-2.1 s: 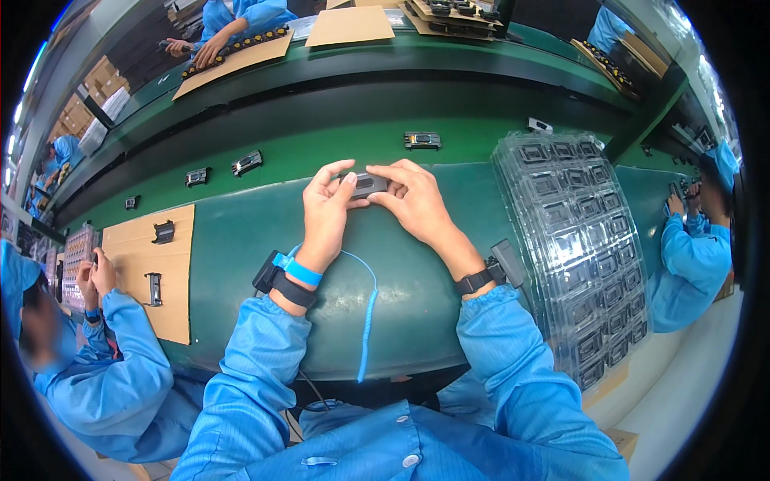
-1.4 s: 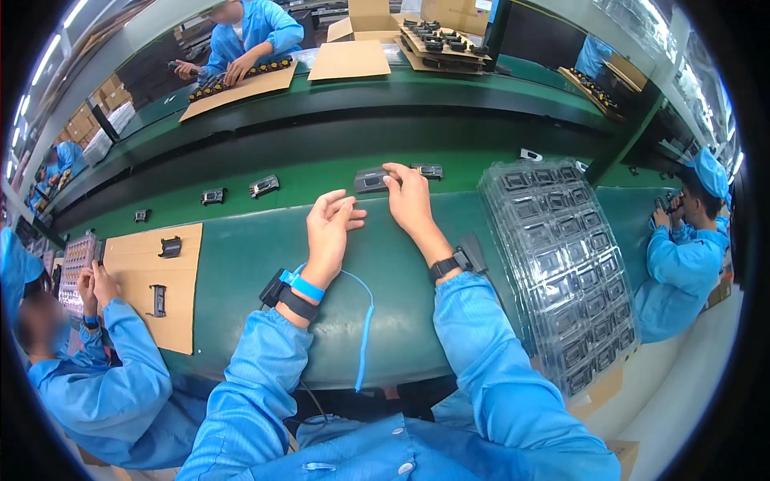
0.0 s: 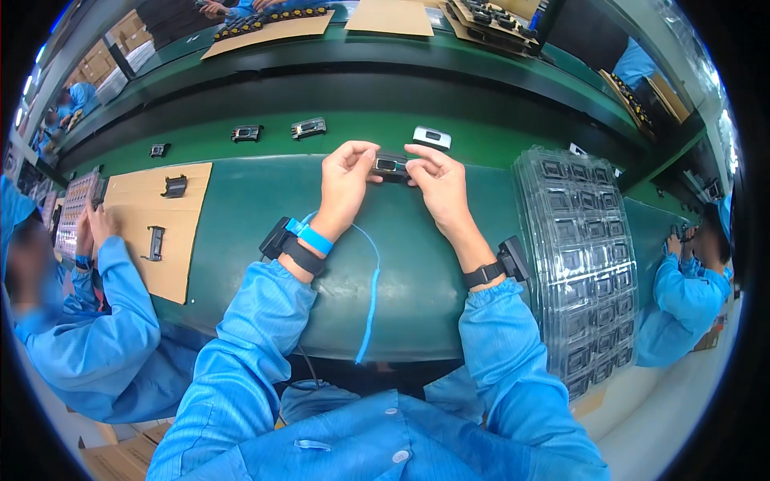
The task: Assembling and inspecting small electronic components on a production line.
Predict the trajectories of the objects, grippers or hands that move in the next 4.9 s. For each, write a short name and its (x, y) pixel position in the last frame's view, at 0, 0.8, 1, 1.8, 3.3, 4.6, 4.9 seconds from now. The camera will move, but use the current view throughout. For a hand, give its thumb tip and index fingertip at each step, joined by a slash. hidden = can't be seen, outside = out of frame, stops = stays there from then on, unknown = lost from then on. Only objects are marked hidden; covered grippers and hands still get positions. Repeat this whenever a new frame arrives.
small black electronic device: (391, 166) (394, 161) (390, 167) (386, 169) (380, 166) (422, 140) (441, 125)
gray plastic cover: hidden hidden hidden (607, 288) (385, 162) hidden hidden
left hand: (374, 151)/(378, 147) (398, 163)/(396, 151) (391, 169)/(388, 153) (392, 166)/(390, 152) (374, 154)/(380, 147) (380, 153)/(377, 134) (369, 151)/(370, 143)
right hand: (411, 162)/(407, 148) (405, 166)/(404, 154) (400, 174)/(399, 158) (610, 302)/(611, 285) (399, 175)/(403, 155) (443, 147)/(444, 132) (441, 129)/(448, 106)

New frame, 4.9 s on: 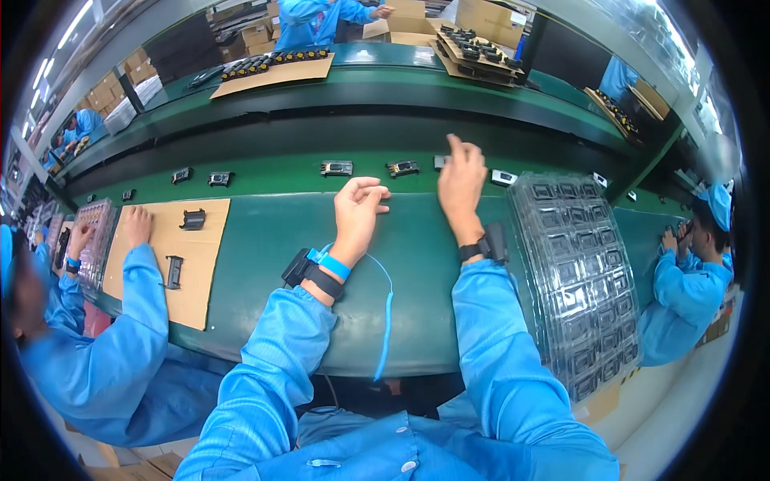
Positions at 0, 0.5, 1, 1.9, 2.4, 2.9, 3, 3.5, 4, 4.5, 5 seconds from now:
small black electronic device: (442, 161) (475, 166) stops
small black electronic device: (402, 168) (409, 175) (401, 188) (400, 189) (414, 205) (413, 206) (412, 206) (411, 205) (400, 202) (388, 198) (398, 201)
gray plastic cover: hidden hidden hidden hidden hidden (606, 320) (604, 317) (608, 328) (585, 328) (407, 207) (395, 200)
right hand: (443, 165)/(449, 144) (395, 181)/(409, 156) (403, 191)/(404, 173) (395, 194)/(398, 179) (408, 292)/(423, 259) (605, 334)/(604, 318) (607, 331)/(605, 316) (616, 340)/(607, 326) (582, 335)/(581, 327) (412, 216)/(410, 217) (406, 194)/(401, 192)

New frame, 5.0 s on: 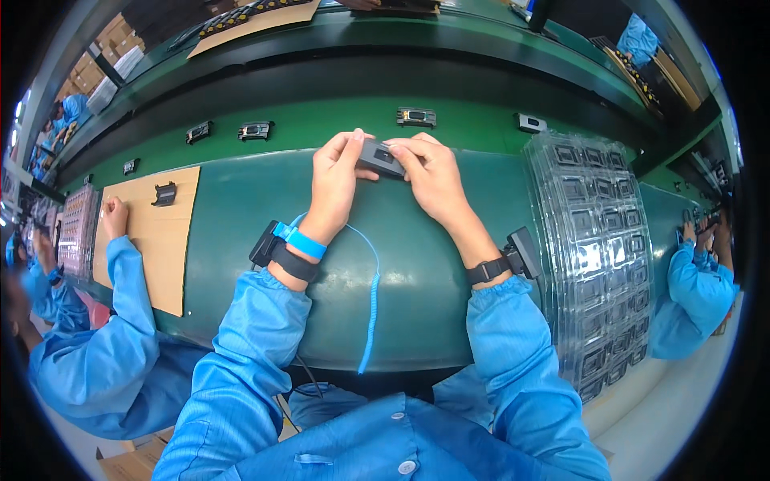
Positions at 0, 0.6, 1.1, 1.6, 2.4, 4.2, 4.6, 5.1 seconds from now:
small black electronic device: (380, 160) (378, 154) (378, 156) (381, 152) (483, 133) stops
small black electronic device: (416, 117) (416, 117) (416, 117) (416, 117) (464, 121) (386, 160) (407, 171) (414, 180)
left hand: (359, 134)/(374, 139) (357, 138)/(363, 132) (358, 138)/(366, 134) (366, 143)/(372, 130) (358, 146)/(360, 133) (379, 150)/(375, 136) stops
right hand: (395, 149)/(389, 145) (381, 168)/(384, 141) (383, 172)/(384, 141) (396, 154)/(388, 136) (448, 119)/(467, 96) (392, 151)/(394, 136) (397, 166)/(391, 141) (459, 401)/(454, 383)

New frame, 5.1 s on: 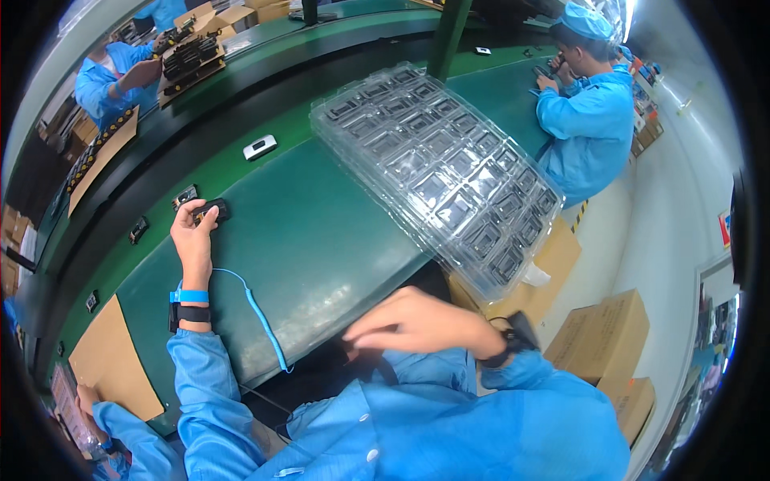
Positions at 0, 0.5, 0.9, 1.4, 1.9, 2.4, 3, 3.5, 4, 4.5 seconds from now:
small black electronic device: (212, 212) (203, 214) (196, 220) (189, 224) (179, 222) (187, 213) (184, 214) (182, 214) stops
gray plastic cover: hidden (512, 212) (525, 200) (290, 215) (216, 193) (211, 209) stops
left hand: (214, 208)/(205, 200) (206, 208)/(198, 201) (221, 208)/(210, 201) (217, 204)/(208, 200) (189, 207)/(197, 202) (196, 209)/(199, 200) (197, 212)/(198, 203) (196, 212)/(200, 202) (197, 210)/(198, 202) (197, 210)/(185, 194)
right hand: (365, 347)/(355, 336) (530, 225)/(513, 212) (539, 206)/(533, 199) (302, 227)/(297, 209) (223, 186)/(217, 185) (216, 204)/(208, 195) (215, 204)/(208, 194) (215, 205)/(206, 193) (214, 202)/(208, 192) (216, 194)/(211, 181)

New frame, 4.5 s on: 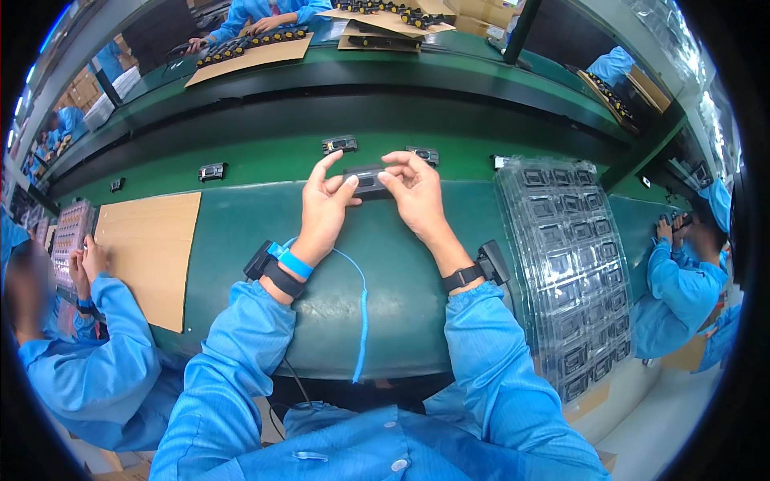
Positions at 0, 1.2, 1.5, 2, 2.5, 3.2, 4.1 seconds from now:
small black electronic device: (368, 183) (475, 143) stops
small black electronic device: (423, 155) (374, 178) (361, 183) (361, 183) (361, 183) (361, 183) (395, 203)
left hand: (354, 178)/(347, 153) (361, 178)/(361, 170) (353, 176)/(350, 159) (361, 181)/(359, 169) (362, 182)/(359, 170) (366, 184)/(362, 169) (366, 189)/(361, 170)
right hand: (381, 176)/(383, 161) (378, 182)/(396, 140) (368, 188)/(384, 151) (379, 183)/(374, 173) (375, 185)/(373, 172) (373, 184)/(374, 173) (421, 351)/(418, 338)

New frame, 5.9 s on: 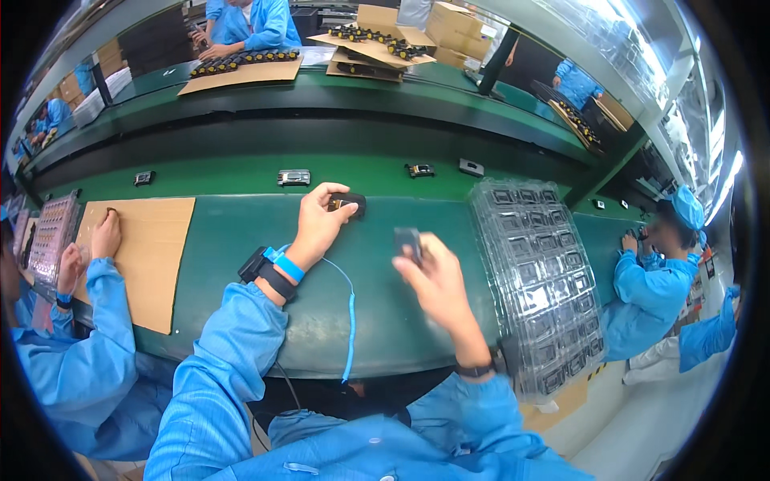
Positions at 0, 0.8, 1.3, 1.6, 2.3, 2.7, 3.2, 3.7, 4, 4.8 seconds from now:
small black electronic device: (346, 203) (358, 215) (353, 205) (353, 205) (422, 171) stops
small black electronic device: (419, 170) (419, 170) (419, 170) (419, 170) (418, 164) (417, 162) (365, 189) (364, 191) (392, 199) (410, 225)
gray plastic cover: (408, 245) (362, 207) (356, 201) (358, 201) hidden hidden hidden hidden hidden hidden
left hand: (360, 206)/(355, 190) (351, 190)/(360, 189) (348, 192)/(353, 183) (348, 192)/(352, 183) (354, 197)/(354, 190) (358, 199)/(356, 189) (348, 192)/(350, 183) (354, 198)/(352, 188) stops
right hand: (405, 260)/(411, 252) (370, 208)/(366, 196) (364, 214)/(365, 192) (368, 210)/(369, 190) (439, 170)/(452, 147) (407, 176)/(432, 151) (368, 208)/(366, 188) (364, 202)/(361, 187) (360, 203)/(362, 190) (566, 370)/(574, 370)

